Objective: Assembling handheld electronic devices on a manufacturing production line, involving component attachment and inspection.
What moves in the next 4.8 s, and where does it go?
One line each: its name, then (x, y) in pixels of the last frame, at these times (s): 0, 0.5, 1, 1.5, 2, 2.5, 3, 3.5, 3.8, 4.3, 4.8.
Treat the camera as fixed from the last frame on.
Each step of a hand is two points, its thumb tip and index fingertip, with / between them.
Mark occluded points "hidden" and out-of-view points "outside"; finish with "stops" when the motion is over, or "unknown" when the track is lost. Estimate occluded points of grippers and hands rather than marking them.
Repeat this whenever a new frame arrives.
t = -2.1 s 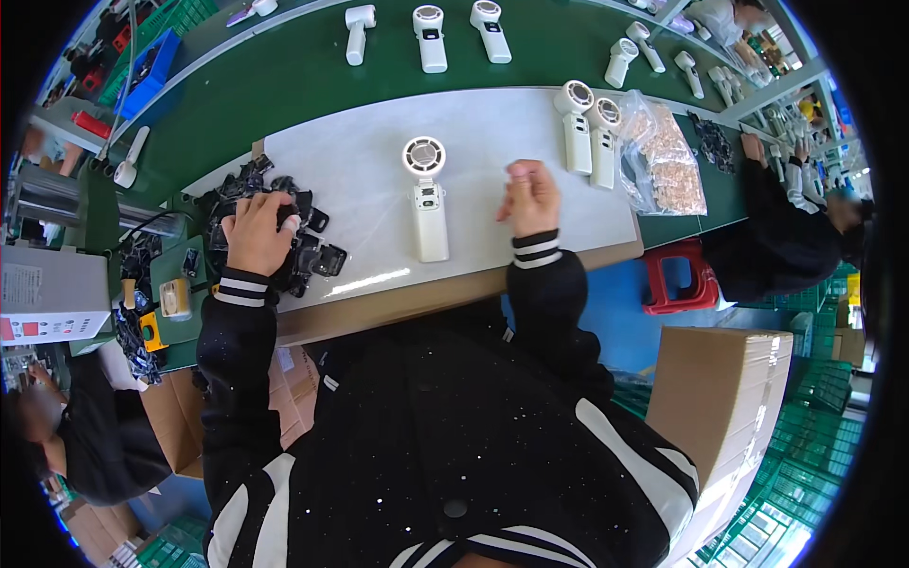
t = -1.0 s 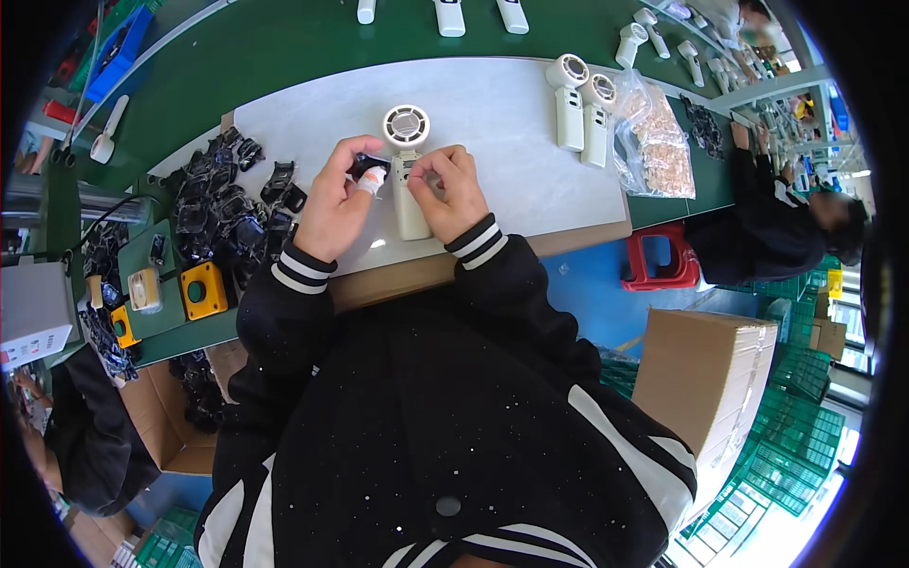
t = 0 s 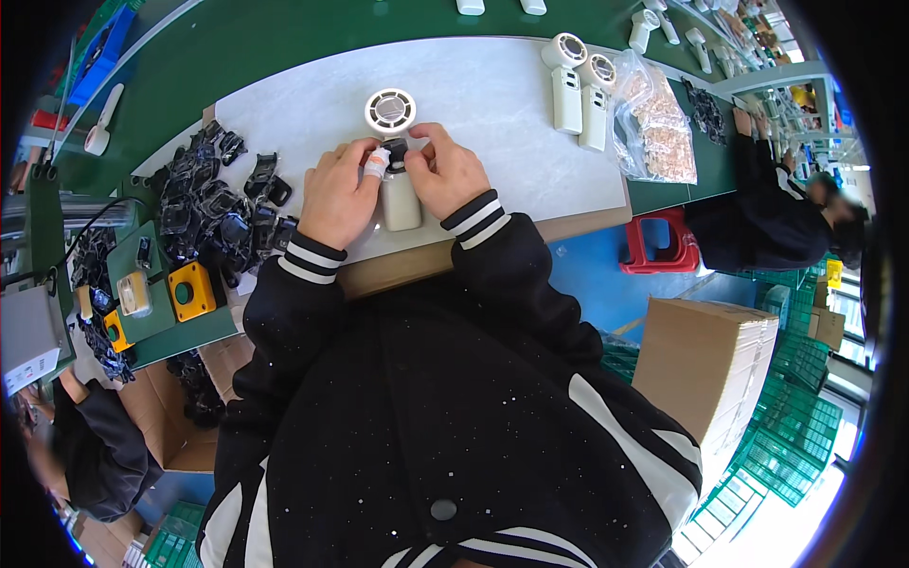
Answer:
white handheld fan: (396, 165) (399, 161) (397, 118) outside outside stops
white handheld fan: (565, 85) (565, 85) (565, 85) (565, 85) (568, 76) (502, 107) (476, 140) stops
black plastic display cover: (395, 152) (400, 151) (360, 38) outside outside stops
black plastic display cover: hidden hidden hidden hidden hidden hidden hidden (245, 140) (408, 147) (442, 135) (435, 131)
tiny white button: hidden hidden hidden hidden hidden hidden hidden (513, 127) (516, 135) (497, 136) hidden
left hand: (366, 169)/(371, 143) (380, 174)/(384, 135) (356, 156)/(355, 120) (314, 4)/outside (561, 134)/(574, 108) (517, 186)/(526, 139) (225, 170)/(231, 145) (243, 140)/(256, 124) (396, 159)/(423, 146) (438, 163)/(453, 128) (424, 154)/(437, 116)
right hand: (417, 159)/(414, 148) (405, 159)/(400, 135) (372, 146)/(369, 124) (588, 91)/(596, 71) (594, 111)/(595, 107) (626, 108)/(622, 107) (625, 129)/(625, 123) (522, 132)/(516, 122) (517, 139)/(512, 129) (502, 140)/(496, 135) (473, 146)/(473, 136)

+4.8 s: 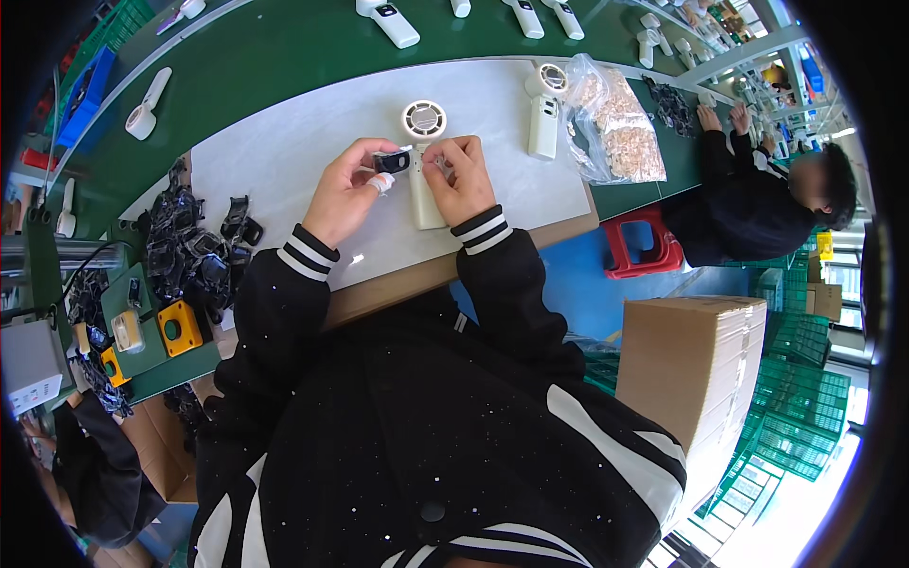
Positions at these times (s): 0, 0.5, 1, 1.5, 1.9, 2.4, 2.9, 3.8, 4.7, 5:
white handheld fan: (423, 168) (423, 168) (424, 169) (421, 156) (417, 124) (429, 77) (345, 24) hidden hidden hidden
white handheld fan: (545, 111) (545, 111) (545, 111) (545, 111) (545, 111) (545, 111) (545, 111) (434, 130) (417, 156) (408, 162)
black plastic display cover: (392, 162) (421, 157) (423, 161) (422, 146) (412, 147) (422, 102) hidden hidden hidden hidden
left hand: (384, 185)/(392, 147) (398, 174)/(428, 133) (403, 161)/(401, 130) (415, 167)/(412, 153) (400, 162)/(403, 121) (412, 106)/(419, 84) (345, 37)/(342, 15) (462, 182)/(464, 145) (192, 205)/(194, 200) (185, 216)/(181, 209)
right hand: (432, 172)/(430, 162) (439, 170)/(440, 162) (440, 167)/(442, 165) (438, 165)/(431, 142) (434, 146)/(429, 114) (462, 111)/(456, 87) (566, 130)/(571, 132) (575, 127)/(577, 126) (583, 112)/(581, 106) (427, 147)/(417, 143)

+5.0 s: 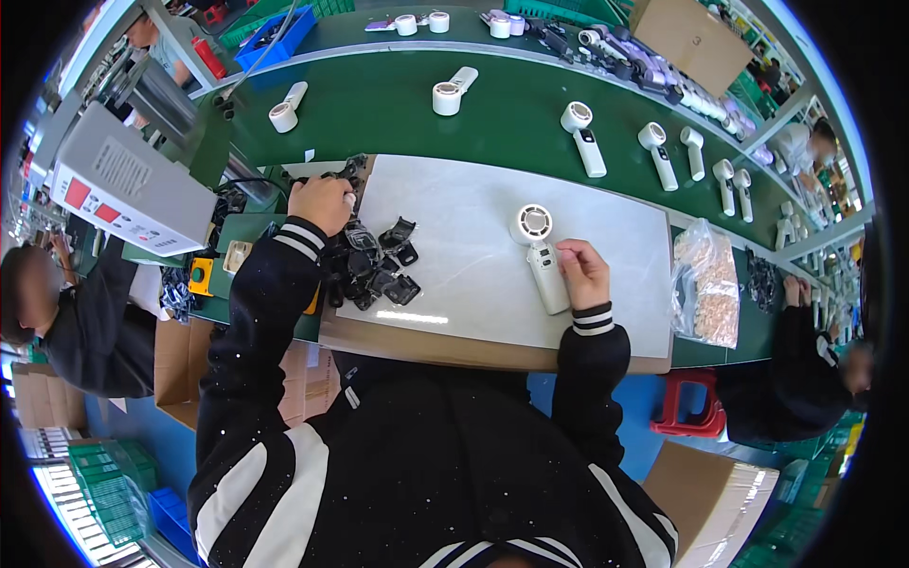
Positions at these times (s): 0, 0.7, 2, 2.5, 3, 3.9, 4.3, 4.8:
white handheld fan: (543, 260) (511, 258) (514, 256) (518, 250) (545, 257) (558, 244) (557, 245) (546, 227)
black plastic display cover: (345, 175) (380, 180) (517, 246) (514, 255) (536, 265) (559, 255) (549, 252) (541, 232)
tiny white button: (555, 248) (510, 257) hidden hidden hidden hidden hidden hidden
left hand: (345, 204)/(343, 195) (366, 198)/(378, 183) (497, 259)/(505, 241) (509, 266)/(515, 236) (540, 263)/(546, 248) (548, 263)/(556, 228) (545, 264)/(558, 233) (528, 244)/(544, 221)
right hand: (567, 257)/(561, 250) (516, 266)/(516, 261) (523, 263)/(527, 252) (531, 264)/(535, 241) (558, 261)/(557, 247) (562, 256)/(564, 228) (562, 251)/(569, 225) (544, 247)/(561, 216)

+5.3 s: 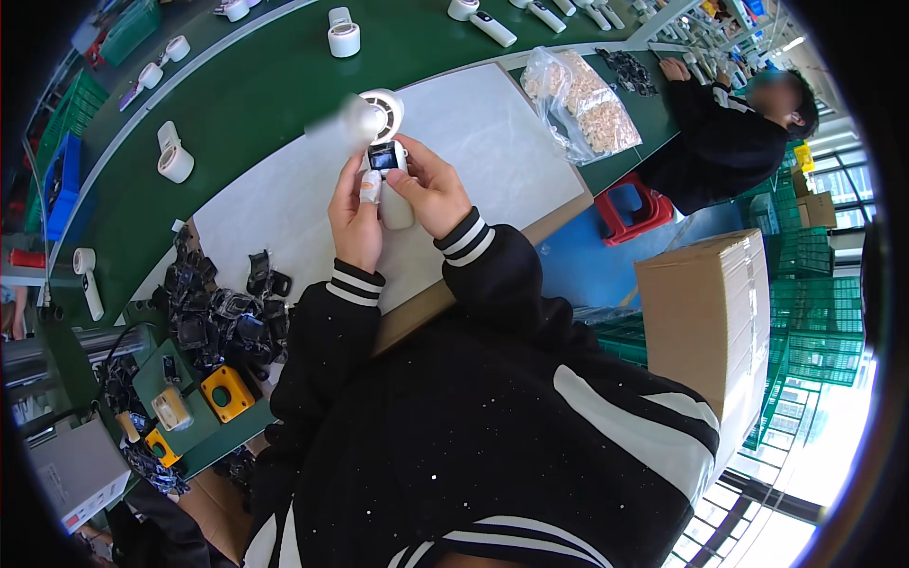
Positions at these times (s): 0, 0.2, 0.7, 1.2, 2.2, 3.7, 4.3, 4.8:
white handheld fan: (385, 159) (360, 153) (278, 37) (473, 1) stops
white handheld fan: (342, 34) (342, 34) (342, 34) (365, 15) (470, 159) (441, 160) (427, 161) (418, 164)
black plastic display cover: (382, 156) (360, 153) (277, 33) outside stops
clear bag of small pale buttons: (579, 106) (579, 106) (579, 106) (579, 106) (568, 103) (559, 97) stops
left hand: (372, 189)/(360, 152) (357, 185)/(338, 148) (326, 182)/(313, 162) (351, 180)/(341, 160) (415, 205)/(424, 175) (401, 196)/(414, 174) (405, 204)/(417, 179) (405, 204)/(417, 179)
right hand: (391, 177)/(391, 142) (382, 172)/(377, 151) (307, 93)/(306, 94) (369, 51)/(374, 31) (625, 116)/(634, 117) (618, 82)/(620, 87) (633, 100)/(631, 100) (609, 64)/(618, 67)

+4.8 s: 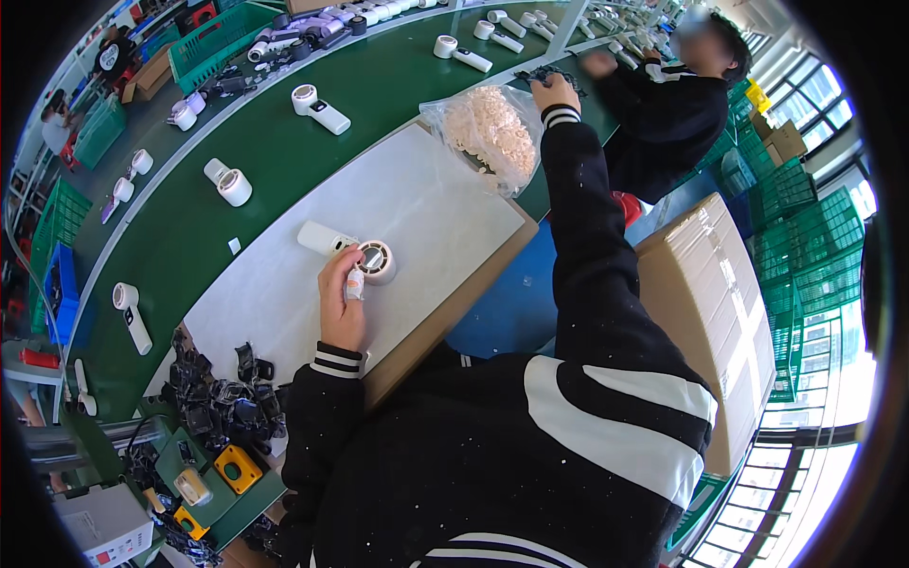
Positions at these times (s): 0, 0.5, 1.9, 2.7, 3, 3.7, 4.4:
white handheld fan: (347, 248) (342, 252) (382, 247) stops
white handheld fan: (227, 182) (227, 182) (227, 182) (283, 160) (299, 300) (307, 324) (307, 324)
black plastic display cover: hidden hidden hidden hidden hidden (237, 357) (274, 332)
left hand: (356, 281)/(361, 256) (359, 287)/(359, 259) (380, 273)/(381, 231) (274, 205)/(275, 183) (263, 306)/(279, 291) (241, 365)/(238, 354) (285, 351)/(274, 340)
right hand: (530, 86)/(541, 85) (504, 93)/(509, 95) (476, 139)/(475, 137) (477, 141)/(478, 139) (492, 130)/(498, 136) (329, 320)/(318, 323) (316, 325)/(309, 319)

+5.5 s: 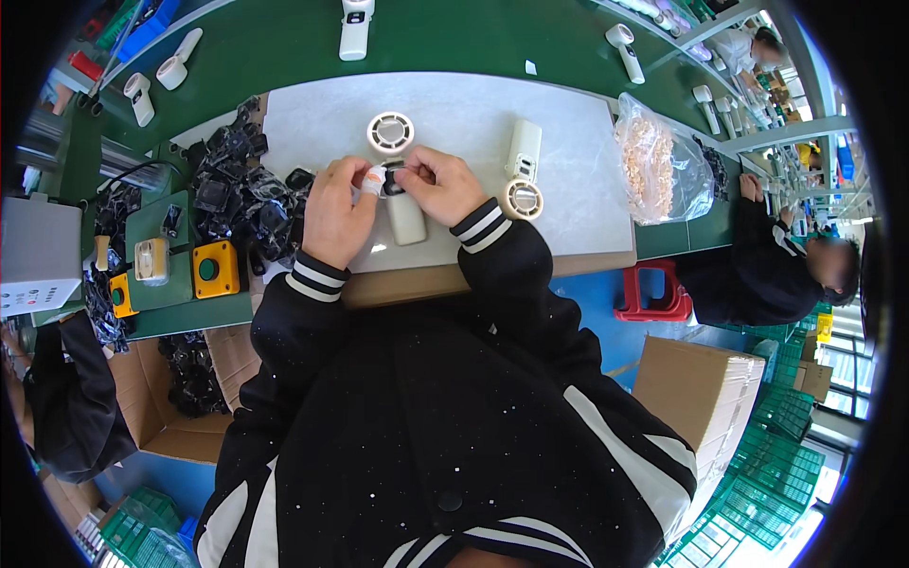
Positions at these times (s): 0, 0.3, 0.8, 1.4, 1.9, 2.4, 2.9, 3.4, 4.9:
white handheld fan: (523, 169) (523, 169) (523, 169) (523, 169) (523, 169) (523, 169) (523, 169) (488, 166) (431, 157)
white handheld fan: (399, 182) (400, 184) (405, 177) (422, 164) (424, 174) (378, 42) (450, 2) stops
black plastic display cover: (393, 180) (400, 172) (410, 170) (432, 178) (426, 193) (383, 31) outside stops
left hand: (374, 190)/(373, 172) (382, 191)/(375, 172) (385, 191)/(386, 161) (390, 195)/(393, 149) (379, 193)/(383, 156) (345, 51)/(352, 47) (453, 36)/(450, 13) (432, 188)/(450, 189) (296, 191)/(298, 169)
right hand: (408, 186)/(414, 181) (412, 175)/(417, 170) (409, 182)/(406, 160) (411, 174)/(410, 142) (397, 183)/(398, 159) (574, 132)/(587, 105) (632, 164)/(630, 157) (637, 157)/(639, 152) (431, 165)/(429, 158)

